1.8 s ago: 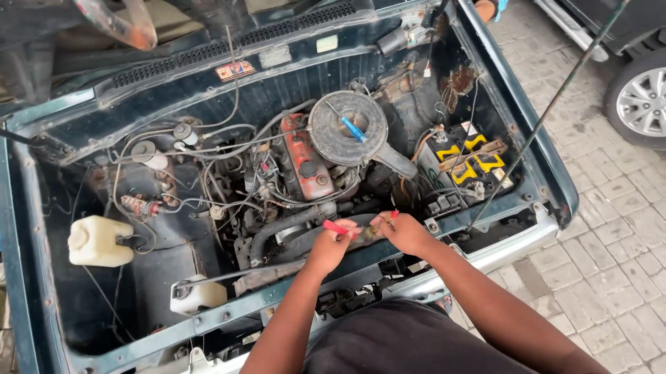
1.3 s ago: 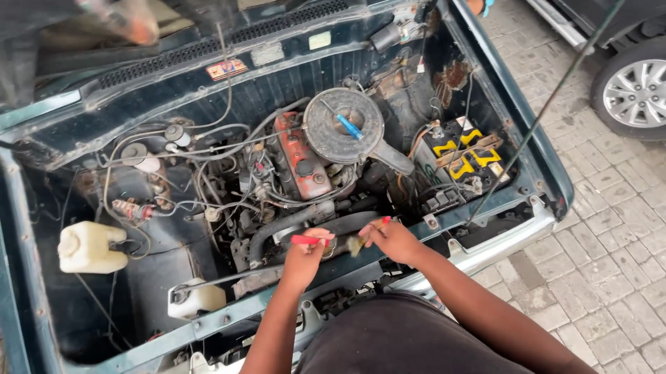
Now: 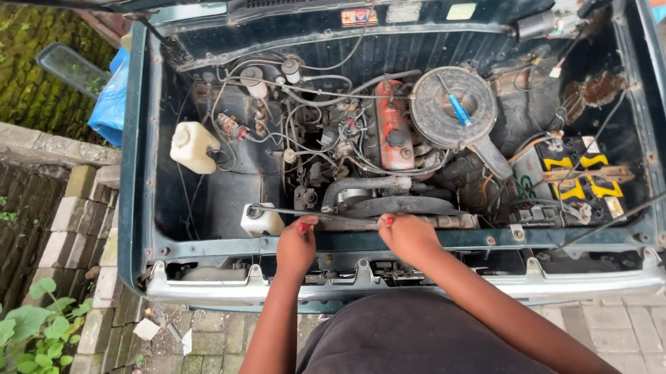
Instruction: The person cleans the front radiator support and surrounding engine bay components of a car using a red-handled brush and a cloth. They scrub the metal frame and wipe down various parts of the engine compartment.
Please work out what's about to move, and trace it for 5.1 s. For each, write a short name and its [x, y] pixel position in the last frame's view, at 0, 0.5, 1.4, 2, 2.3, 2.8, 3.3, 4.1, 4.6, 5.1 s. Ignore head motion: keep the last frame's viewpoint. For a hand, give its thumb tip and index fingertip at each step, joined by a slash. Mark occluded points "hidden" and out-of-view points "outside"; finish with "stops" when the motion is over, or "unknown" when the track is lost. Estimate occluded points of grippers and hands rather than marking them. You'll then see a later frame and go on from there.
red-handled brush with dark bristles: [304, 228] [288, 248] [330, 270] [349, 264] [359, 265] [356, 271] [331, 269] [314, 280] [300, 282] [286, 291]
red-tipped wooden brush with pale bristles: [387, 222] [345, 221] [386, 264] [421, 262] [468, 257] [440, 267] [396, 263] [373, 266] [373, 283] [336, 272]
left hand: [310, 228]/[316, 221] [296, 243]/[303, 235] [340, 270]/[348, 263] [355, 265]/[365, 260] [364, 268]/[375, 263] [362, 272]/[373, 266] [340, 272]/[350, 264] [323, 281]/[333, 273] [309, 284]/[317, 275] [293, 292]/[302, 281]
right hand: [381, 224]/[390, 236] [341, 227]/[345, 228] [389, 269]/[382, 267] [420, 265]/[417, 266] [465, 261]/[474, 266] [436, 270]/[437, 265] [398, 270]/[391, 261] [371, 273]/[372, 271] [373, 280]/[379, 289] [333, 272]/[346, 279]

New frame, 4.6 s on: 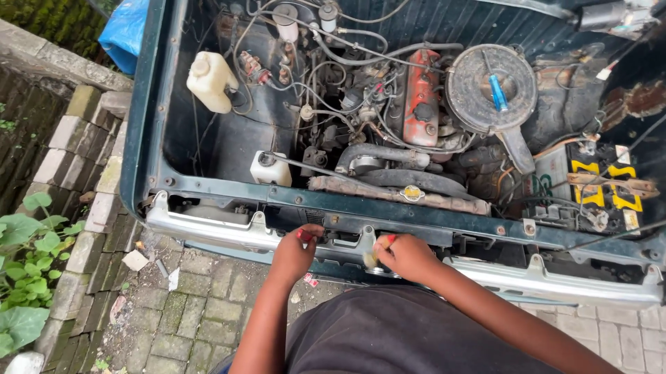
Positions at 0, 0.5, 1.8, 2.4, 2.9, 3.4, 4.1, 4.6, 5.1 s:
red-handled brush with dark bristles: [305, 236] [290, 242] [243, 252] [242, 258] [249, 248] [268, 213] [281, 180] [298, 182] [346, 181]
red-tipped wooden brush with pale bristles: [379, 250] [344, 232] [307, 225] [309, 225] [303, 206] [323, 189] [314, 178] [370, 177] [421, 180]
left hand: [314, 239]/[323, 232] [297, 244]/[307, 235] [250, 249]/[257, 238] [252, 254]/[256, 242] [257, 241]/[264, 230] [273, 208]/[279, 199] [289, 182]/[286, 172] [307, 185]/[309, 179] [351, 182]/[357, 174]
right hand: [379, 248]/[382, 257] [341, 232]/[352, 241] [310, 233]/[308, 227] [319, 234]/[310, 224] [309, 215]/[294, 205] [320, 193]/[325, 192] [311, 177]/[318, 179] [374, 177]/[367, 174] [423, 181]/[420, 178]

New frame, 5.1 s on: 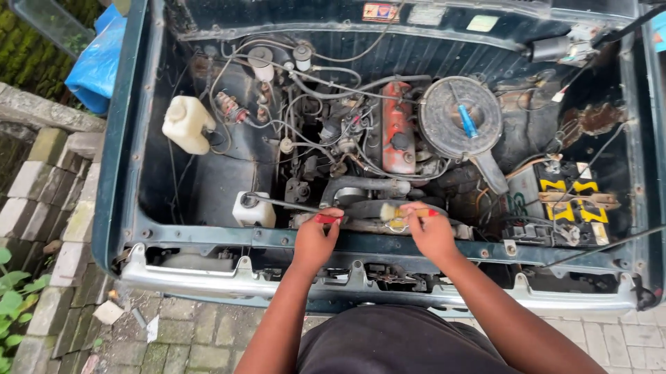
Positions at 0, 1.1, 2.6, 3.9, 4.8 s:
red-handled brush with dark bristles: [330, 219] [320, 199] [370, 196] [342, 231] [389, 224]
red-tipped wooden brush with pale bristles: [404, 212] [397, 180] [452, 201] [479, 238] [543, 250]
left hand: [335, 220]/[341, 212] [325, 198]/[330, 194] [379, 200]/[383, 197] [347, 232]/[352, 227] [397, 226]/[403, 224]
right hand: [406, 213]/[403, 210] [395, 183]/[399, 198] [457, 212]/[457, 213] [487, 238]/[472, 243] [545, 253]/[534, 253]

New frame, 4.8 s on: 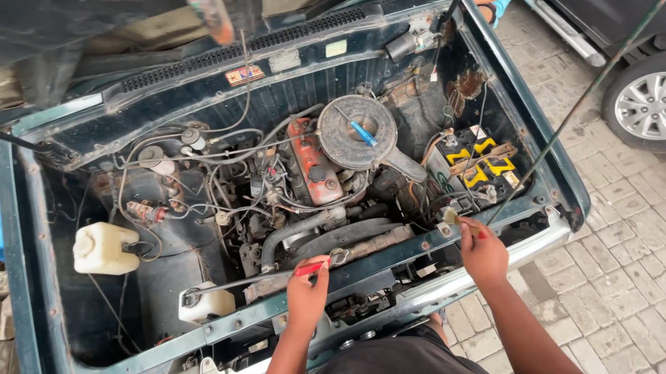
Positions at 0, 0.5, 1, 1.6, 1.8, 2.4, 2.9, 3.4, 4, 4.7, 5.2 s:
red-handled brush with dark bristles: [316, 266] [361, 255] [385, 247] [422, 235] [436, 231] [434, 225] [429, 226] [427, 224] [451, 176] [445, 181] [441, 187]
red-tipped wooden brush with pale bristles: [463, 224] [463, 237] [471, 241] [559, 212] [549, 206] [515, 166] [513, 166] [525, 178] [492, 173] [487, 186] [490, 185]
left hand: [323, 265]/[330, 259] [373, 259]/[375, 255] [397, 252]/[401, 246] [438, 238]/[431, 245] [444, 231]/[449, 226] [441, 225]/[446, 220] [435, 226]/[437, 222] [435, 224]/[437, 221] [460, 176]/[462, 173] [449, 181]/[450, 177] [449, 188]/[447, 183]
right hand: [464, 227]/[459, 229] [464, 239]/[456, 235] [473, 242]/[465, 241] [555, 205]/[548, 237] [540, 207]/[545, 237] [520, 171]/[516, 179] [512, 174]/[517, 181] [518, 185]/[532, 200] [488, 173]/[496, 182] [489, 190]/[481, 183] [491, 189]/[490, 183]

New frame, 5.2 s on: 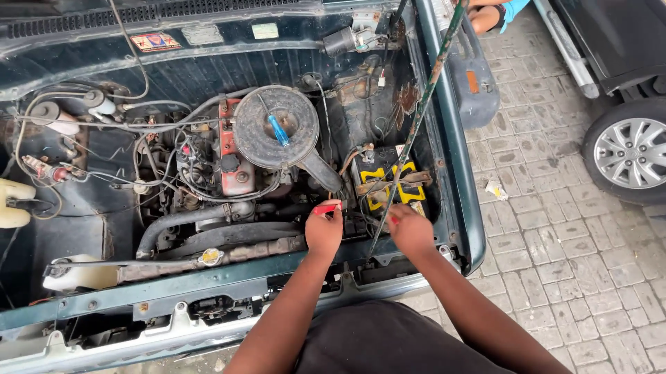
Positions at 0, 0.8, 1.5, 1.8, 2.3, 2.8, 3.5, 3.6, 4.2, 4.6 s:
red-handled brush with dark bristles: [330, 208] [350, 207] [343, 205] [339, 211] [340, 211] [340, 212] [342, 209] [341, 210] [338, 190] [341, 202]
red-tipped wooden brush with pale bristles: [386, 214] [391, 213] [387, 218] [385, 221] [399, 207] [407, 198] [431, 180] [440, 171] [422, 150] [383, 151]
left hand: [336, 210]/[338, 204] [356, 208]/[361, 201] [339, 200]/[354, 195] [332, 206]/[346, 201] [333, 206]/[348, 202] [335, 206]/[348, 201] [340, 204]/[354, 200] [338, 205]/[353, 201] [337, 186]/[343, 182] [346, 194]/[351, 188]
right hand: [385, 218]/[388, 212] [388, 211]/[386, 202] [386, 216]/[377, 206] [382, 219]/[374, 209] [396, 211]/[389, 202] [409, 201]/[401, 197] [433, 181]/[427, 188] [442, 169]/[438, 179] [417, 151]/[418, 159] [389, 151]/[380, 151]

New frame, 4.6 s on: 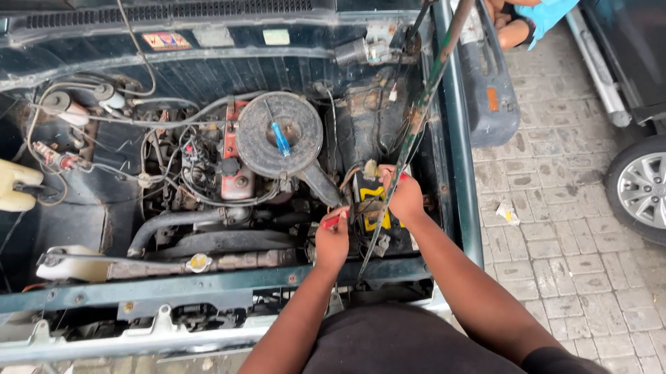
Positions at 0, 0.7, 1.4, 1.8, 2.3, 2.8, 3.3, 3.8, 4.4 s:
red-handled brush with dark bristles: [334, 220] [337, 222] [342, 232] [338, 244] [324, 249] [334, 220] [352, 209] [330, 191] [352, 204]
red-tipped wooden brush with pale bristles: [383, 171] [385, 188] [395, 230] [417, 233] [416, 249] [414, 252] [399, 213] [410, 232] [396, 237]
left hand: [340, 213]/[346, 207] [344, 216]/[352, 211] [348, 227]/[355, 219] [346, 239]/[353, 231] [332, 245]/[343, 238] [340, 224]/[345, 216] [359, 213]/[363, 212] [339, 189]/[347, 198] [358, 210]/[365, 218]
right hand: [388, 173]/[380, 171] [390, 196]/[396, 211] [394, 232]/[394, 237] [416, 231]/[409, 234] [418, 249]/[414, 249] [414, 256]/[417, 265] [397, 217]/[399, 236] [415, 231]/[404, 238] [397, 238]/[393, 238]

